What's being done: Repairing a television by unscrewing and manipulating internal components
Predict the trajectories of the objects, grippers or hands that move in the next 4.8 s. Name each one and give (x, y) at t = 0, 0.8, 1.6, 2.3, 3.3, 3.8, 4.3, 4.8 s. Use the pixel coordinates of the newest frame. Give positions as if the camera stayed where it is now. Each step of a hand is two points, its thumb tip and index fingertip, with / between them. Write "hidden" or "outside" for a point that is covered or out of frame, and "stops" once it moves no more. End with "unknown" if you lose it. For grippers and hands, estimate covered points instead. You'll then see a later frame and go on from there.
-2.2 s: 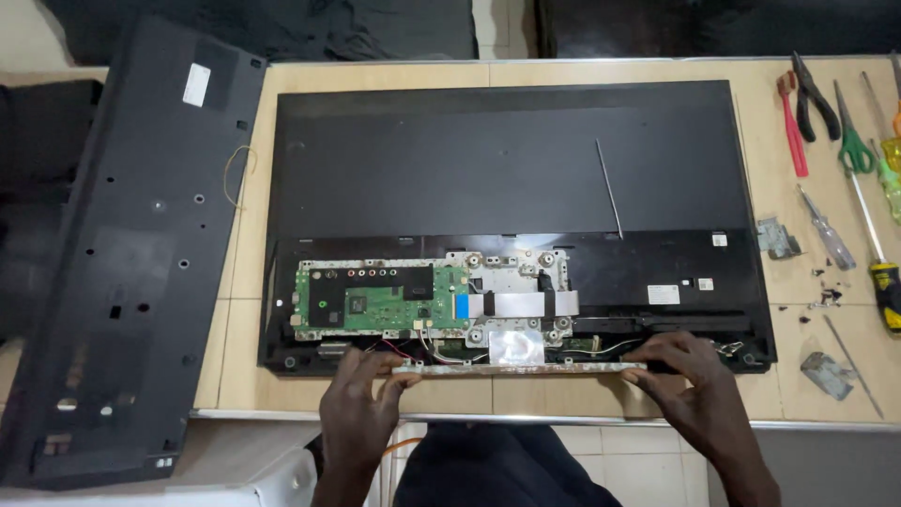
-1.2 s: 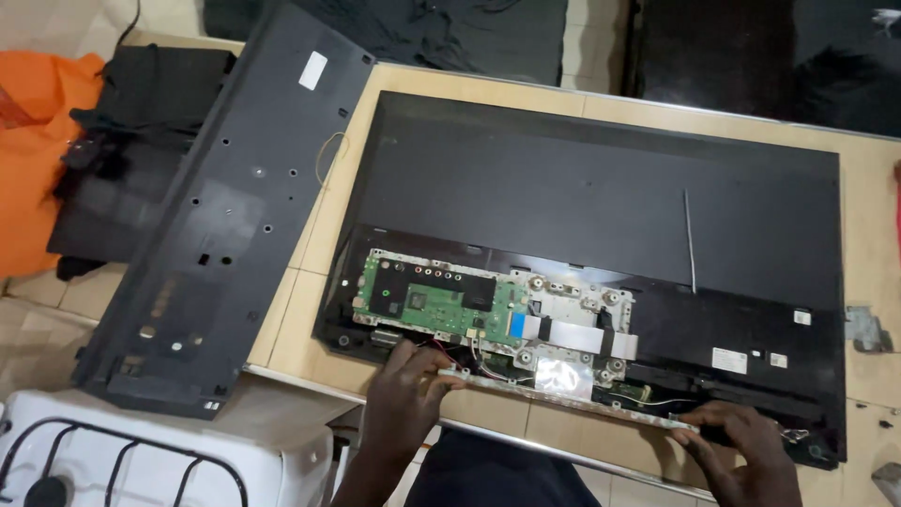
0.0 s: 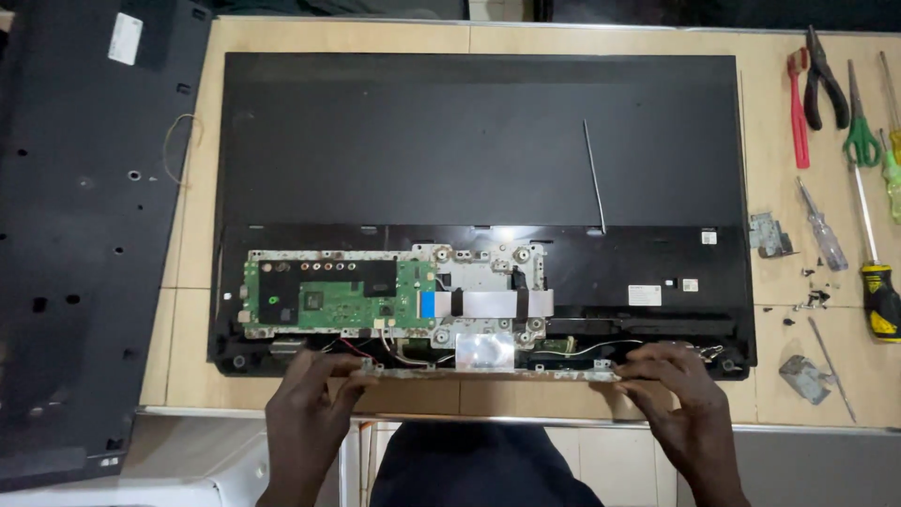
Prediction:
black-handled screwdriver: hidden outside outside (744, 407) (736, 361) (707, 365) (691, 364) (681, 400)
left hand: (368, 375)/(359, 366) (625, 403)/(616, 362) (610, 383)/(602, 353) (612, 385)/(600, 339) (607, 389)/(605, 349) (603, 390)/(606, 347) (650, 379)/(682, 379) (659, 397)/(666, 392)
right hand: (623, 385)/(622, 372) outside outside (775, 410)/(797, 385) (738, 355)/(770, 340) (765, 393)/(720, 352) (752, 443)/(679, 387) (691, 436)/(740, 413)

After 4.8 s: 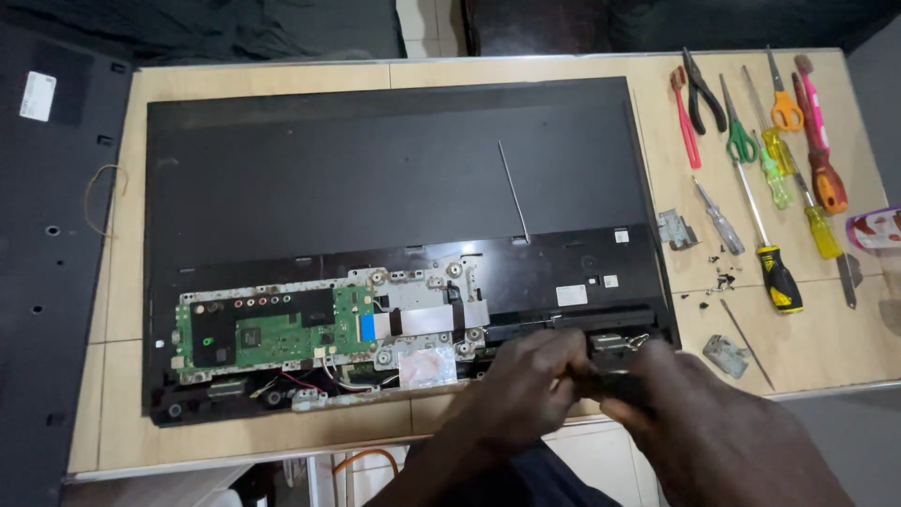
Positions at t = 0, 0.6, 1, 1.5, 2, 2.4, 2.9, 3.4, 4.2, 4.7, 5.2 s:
long metal bracket strip: (428, 390) (411, 396) (404, 392) (428, 394) (427, 395) (432, 395) (439, 400) (434, 397) (427, 393) (432, 394) (436, 400)
black-handled screwdriver: (598, 383) (572, 365) (558, 355) (600, 376) (601, 381) (570, 376) (644, 396) (629, 392) (600, 383) (593, 364) (616, 387)
left hand: (581, 384)/(584, 378) (562, 393)/(577, 395) (514, 371)/(557, 334) (515, 393)/(532, 352) (513, 395)/(530, 347) (522, 395)/(531, 353) (527, 396)/(534, 344) (529, 387)/(534, 343) (526, 396)/(533, 351) (518, 385)/(524, 340) (527, 388)/(534, 350)
right hand: (609, 415)/(648, 387) (605, 457)/(527, 397) (656, 409)/(567, 371) (599, 411)/(606, 374) (628, 404)/(616, 369) (592, 388)/(571, 366) (686, 400)/(666, 378) unknown

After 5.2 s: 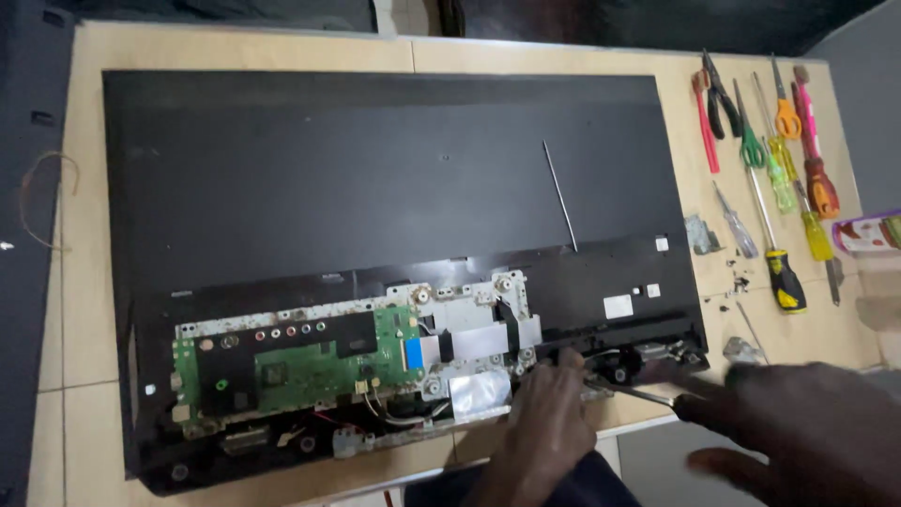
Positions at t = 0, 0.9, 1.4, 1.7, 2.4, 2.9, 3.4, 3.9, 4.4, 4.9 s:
long metal bracket strip: (476, 424) (476, 415) (475, 420) (472, 423) (472, 415) (495, 394) (530, 387) (480, 416) (478, 416) (471, 417)
black-handled screwdriver: (681, 406) (618, 378) (688, 412) (668, 387) (756, 256) (623, 215) stops
small green screwdriver: (777, 176) (777, 176) (777, 176) (777, 176) (777, 176) (777, 176) (775, 167) (765, 173) (612, 382) (617, 382)
left hand: (577, 406)/(578, 365) (566, 390)/(574, 355) (578, 414)/(582, 368) (576, 413)/(580, 372) (586, 403)/(587, 365) (578, 384)/(567, 353) (513, 348)/(525, 358) (582, 396)/(566, 356) (586, 413)/(585, 365) (592, 420)/(584, 364)
right hand: (694, 453)/(660, 376) (679, 409)/(681, 419) (684, 407)/(742, 426) (702, 400)/(710, 390) (750, 297)/(757, 301) (625, 248)/(649, 239) (827, 205)/(820, 201) (799, 199)/(804, 205) (664, 405)/(669, 394) (649, 409)/(655, 392)

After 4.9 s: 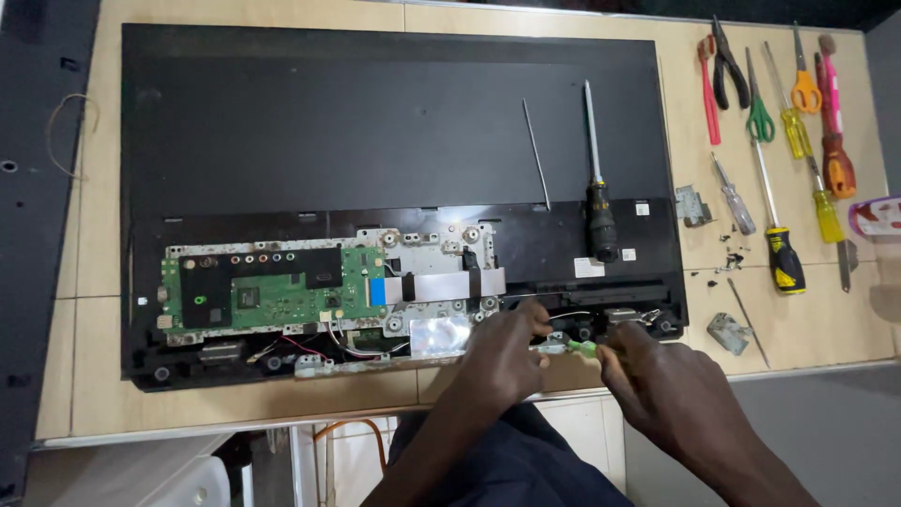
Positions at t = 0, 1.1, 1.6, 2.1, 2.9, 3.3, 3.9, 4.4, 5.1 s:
black-handled screwdriver: (597, 184) (597, 184) (597, 184) (597, 184) (597, 184) (597, 184) (597, 184) (597, 184) (597, 138)
small green screwdriver: (588, 349) (580, 350) (582, 334) (569, 340) (574, 342) (569, 347) (584, 339) (595, 248) (554, 143)
left hand: (549, 375)/(549, 323) (531, 366)/(541, 332) (540, 364)/(541, 329) (536, 373)/(537, 327) (539, 367)/(541, 332) stops
right hand: (602, 365)/(612, 352) (630, 364)/(624, 374) (583, 332)/(582, 351) (614, 364)/(585, 343) (578, 338)/(589, 376) (614, 374)/(587, 337) (583, 351)/(595, 374) (607, 285)/(604, 272) (566, 165)/(588, 155)

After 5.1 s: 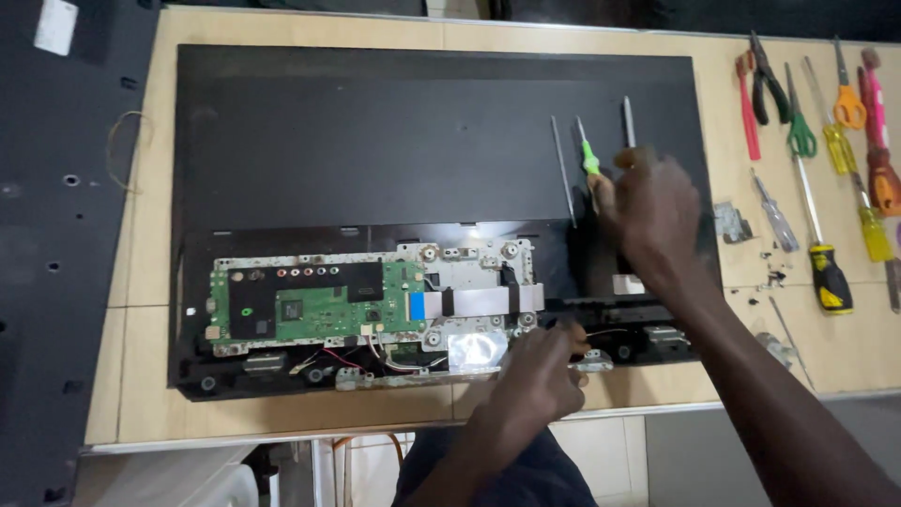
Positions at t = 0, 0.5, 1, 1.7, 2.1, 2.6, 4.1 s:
black-handled screwdriver: (632, 158) (750, 187) (734, 259) (707, 384) (679, 411) (704, 403) (705, 397)
right hand: (601, 185)/(623, 174) (765, 231)/(746, 249) unknown

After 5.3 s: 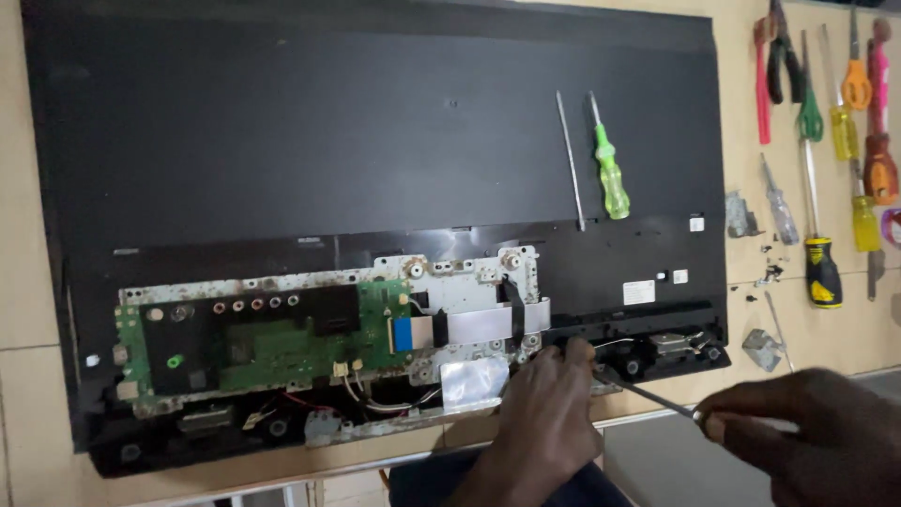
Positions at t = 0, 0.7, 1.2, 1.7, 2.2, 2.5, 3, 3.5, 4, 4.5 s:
black-handled screwdriver: (698, 417) (679, 403) (707, 432) (713, 419) (712, 421) (722, 420) (702, 416) (695, 429) (716, 435) (719, 425)
left hand: (584, 422)/(587, 366) (576, 431)/(583, 373) (587, 410)/(584, 367) (581, 418)/(590, 357) (585, 411)/(596, 355) (586, 422)/(608, 376) (566, 398)/(579, 403) (570, 397)/(587, 400) (576, 397)/(586, 397) (574, 398)/(591, 403)
right hand: (715, 392)/(716, 411) (717, 432)/(705, 416) (717, 476)/(679, 399) (728, 438)/(744, 465) (786, 446)/(746, 388) (765, 458)/(723, 400) (719, 428)/(688, 410) (723, 451)/(670, 403) (718, 433)/(731, 442) (752, 473)/(708, 399)

